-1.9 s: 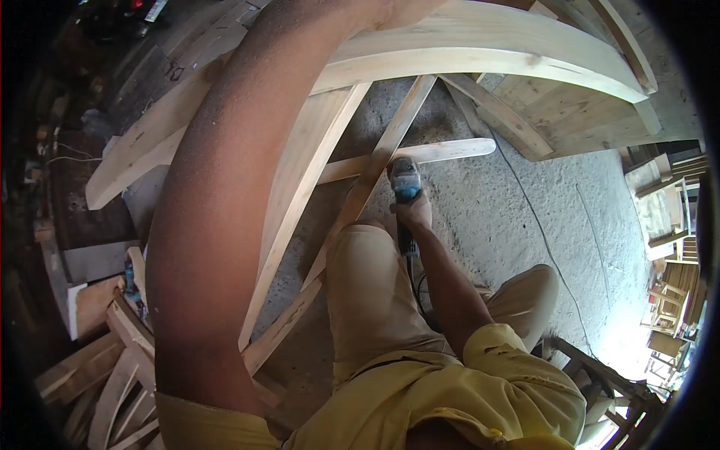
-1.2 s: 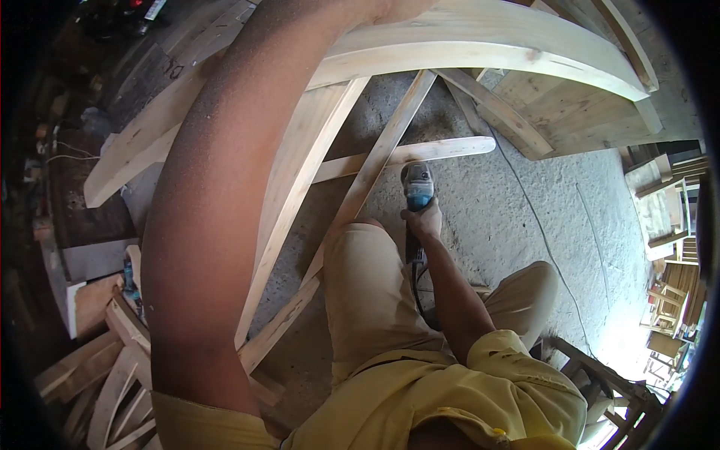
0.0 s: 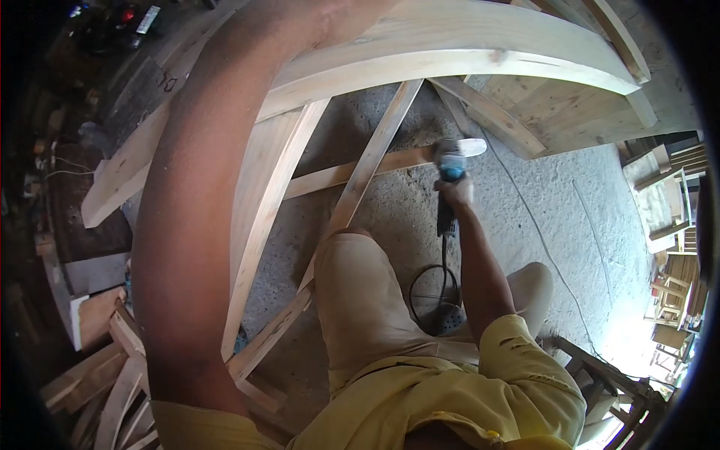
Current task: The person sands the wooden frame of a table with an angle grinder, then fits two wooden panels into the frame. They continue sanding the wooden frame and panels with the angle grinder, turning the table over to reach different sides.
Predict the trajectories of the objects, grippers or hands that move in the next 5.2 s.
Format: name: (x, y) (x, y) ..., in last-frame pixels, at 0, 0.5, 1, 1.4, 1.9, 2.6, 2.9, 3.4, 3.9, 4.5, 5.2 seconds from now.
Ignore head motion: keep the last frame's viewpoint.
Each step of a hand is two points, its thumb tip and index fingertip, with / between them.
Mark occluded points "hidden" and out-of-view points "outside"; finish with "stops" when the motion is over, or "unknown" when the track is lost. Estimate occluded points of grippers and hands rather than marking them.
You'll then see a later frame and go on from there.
blue and grey angle grinder: (451, 172) (483, 165) (386, 182) (460, 123) (546, 176) (532, 153) (553, 176) (520, 158) (550, 185) (538, 183) (493, 124)
left hand: outside/(370, 6) outside outside outside outside outside unknown
right hand: (436, 186)/(452, 176) (466, 176)/(478, 170) (392, 204)/(398, 180) (445, 132)/(464, 123) (530, 178)/(539, 177) (520, 164)/(529, 160) (541, 186)/(549, 183) (511, 173)/(524, 167) (537, 185)/(543, 184) (523, 187)/(534, 186) (482, 137)/(495, 133)

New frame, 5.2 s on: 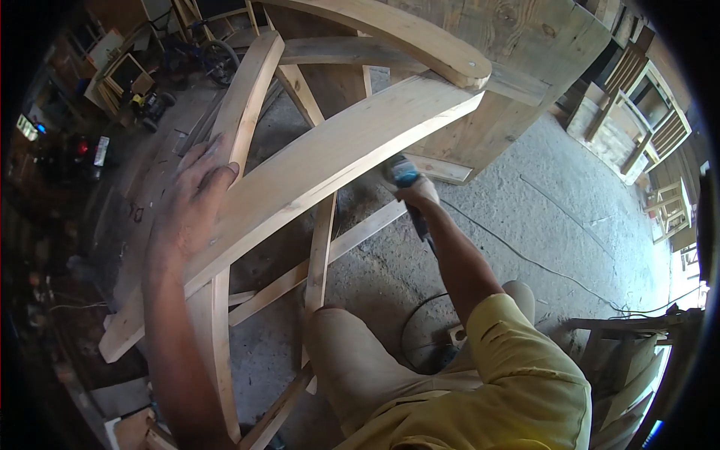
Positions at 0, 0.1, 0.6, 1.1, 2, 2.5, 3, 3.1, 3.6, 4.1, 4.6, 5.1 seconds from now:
blue and grey angle grinder: (406, 179) (429, 185) (394, 174) (412, 176) (384, 209) (397, 214) (436, 203) (440, 233) (371, 169) (361, 157) stops
left hand: (230, 166)/(220, 141) (233, 165)/(220, 140) (231, 163)/(218, 138) (229, 166)/(220, 136) (228, 157)/(216, 133) (410, 276)/(396, 271) (450, 201)/(426, 201) (449, 200)/(433, 192) (389, 166)/(375, 178) (376, 156)/(364, 166) (380, 161)/(369, 173) (380, 160)/(363, 167)
right hand: (400, 197)/(413, 185) (421, 201)/(434, 190) (387, 190)/(401, 177) (406, 193)/(418, 182) (369, 204)/(374, 190) (388, 234)/(387, 223) (426, 217)/(432, 202) (428, 215)/(432, 202) (373, 192)/(378, 177) (353, 176)/(361, 165) (362, 187)/(368, 172) (357, 178)/(362, 164)

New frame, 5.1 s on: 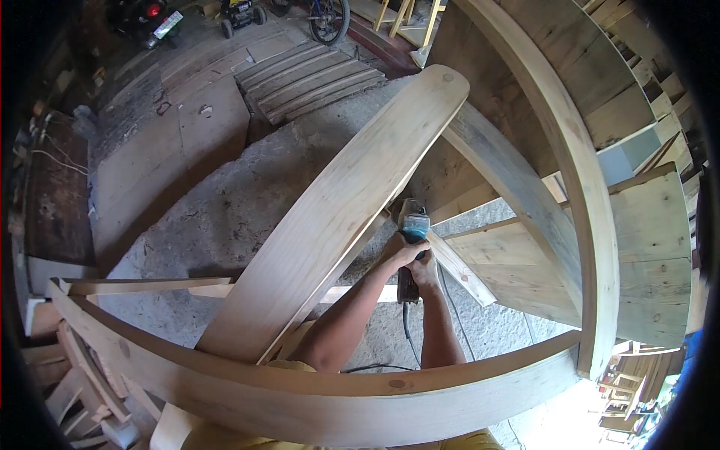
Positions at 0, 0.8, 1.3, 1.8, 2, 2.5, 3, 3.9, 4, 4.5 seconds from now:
blue and grey angle grinder: (413, 235) (408, 247) (415, 250) (419, 256) (438, 286) (425, 264) (441, 290) (434, 384) (479, 374) (500, 404)
left hand: (429, 247)/(406, 235) (425, 260)/(407, 256) (430, 267)/(408, 260) (431, 270)/(412, 264) (446, 301)/(420, 286) (440, 277)/(413, 270) (450, 307)/(425, 292) (465, 359)/(451, 337) (470, 377)/(462, 350) (546, 437)/(531, 409)
right hand: (399, 258)/(411, 243) (396, 273)/(408, 259) (397, 274)/(411, 262) (402, 278)/(417, 264) (414, 299)/(427, 289) (406, 286)/(420, 272) (420, 307)/(433, 294) (437, 359)/(452, 349) (453, 374)/(469, 362) (478, 397)/(486, 384)

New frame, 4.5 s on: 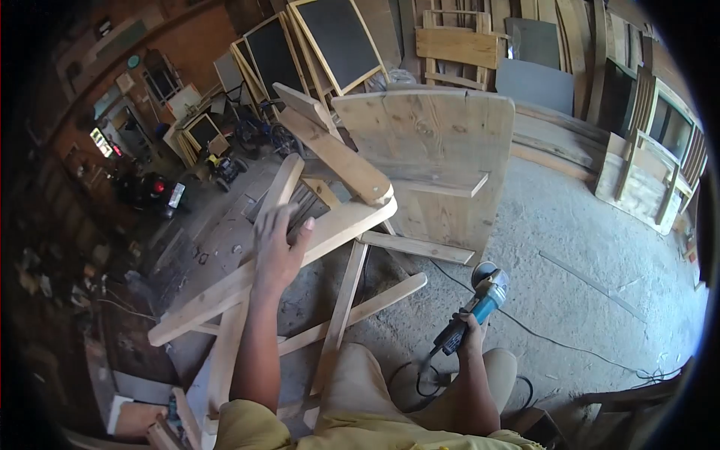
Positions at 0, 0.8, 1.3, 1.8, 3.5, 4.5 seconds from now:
blue and grey angle grinder: (481, 308) (660, 305) (645, 98) hidden hidden hidden
wooden table frame with panels: (354, 225) (354, 225) (354, 225) (354, 225) (354, 225) (358, 243)
left hand: (313, 221)/(303, 216) (329, 229)/(314, 204) (283, 89)/(299, 74) (414, 6)/outside (260, 129)/(256, 143) (266, 108)/(262, 118)
right hand: (464, 316)/(473, 306) (645, 346)/(628, 305) (642, 107)/(644, 130) (615, 15)/(642, 58) unknown

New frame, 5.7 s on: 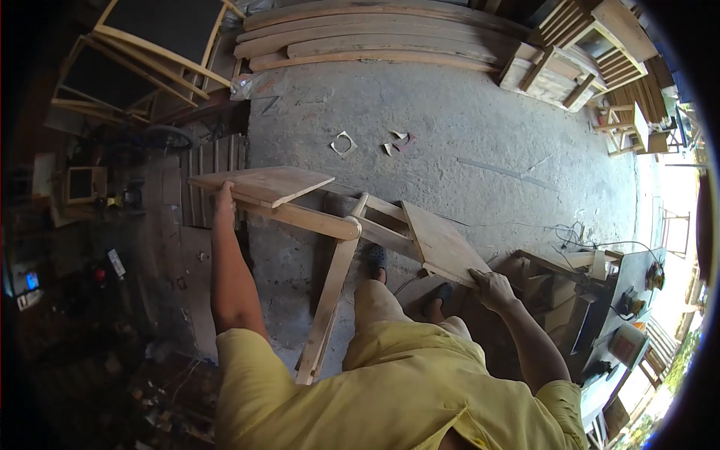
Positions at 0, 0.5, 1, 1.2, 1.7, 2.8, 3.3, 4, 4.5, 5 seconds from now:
blue and grey angle grinder: (600, 370) (600, 370) (600, 370) (600, 370) (594, 379) (439, 346) (414, 327) (394, 313) (339, 292) (350, 283)
left hand: (231, 181)/(228, 191) (228, 171)/(231, 184) (279, 278)/(270, 277) (321, 329)/(313, 324) (540, 364)/(534, 357) (419, 391)/(429, 363) (356, 245)/(332, 233) (344, 281)/(321, 265) (337, 292)/(324, 284) (340, 292)/(324, 285)
right hand: (476, 289)/(472, 269) (480, 293)/(479, 268) (574, 385)/(579, 389) (588, 387)/(587, 393) (594, 377)/(595, 371) (431, 356)/(430, 347) (406, 350)/(415, 326) (389, 340)/(399, 313) (342, 319)/(348, 287) (350, 309)/(359, 280)

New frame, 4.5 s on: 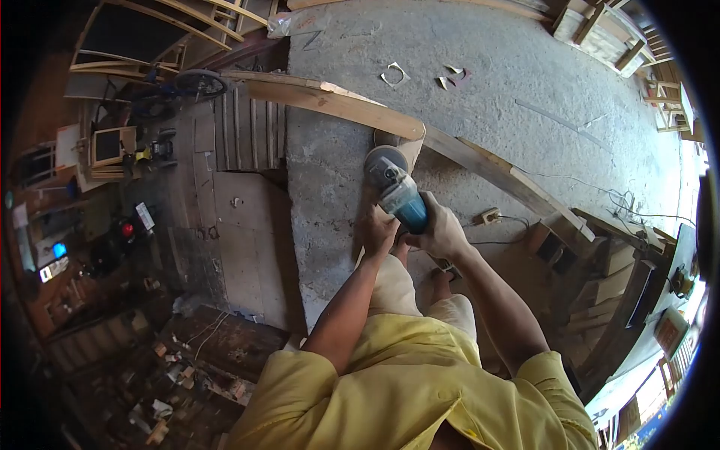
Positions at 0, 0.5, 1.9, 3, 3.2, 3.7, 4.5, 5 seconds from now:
blue and grey angle grinder: (406, 205) (419, 194) (448, 192) (472, 188) (468, 166) (450, 134) stops
right hand: (409, 239)/(418, 197) (420, 227)/(432, 190) (454, 226)/(459, 187) (460, 215)/(481, 188) (459, 190)/(477, 165) (447, 164)/(461, 135) (452, 171)/(467, 142) (451, 168)/(464, 142)

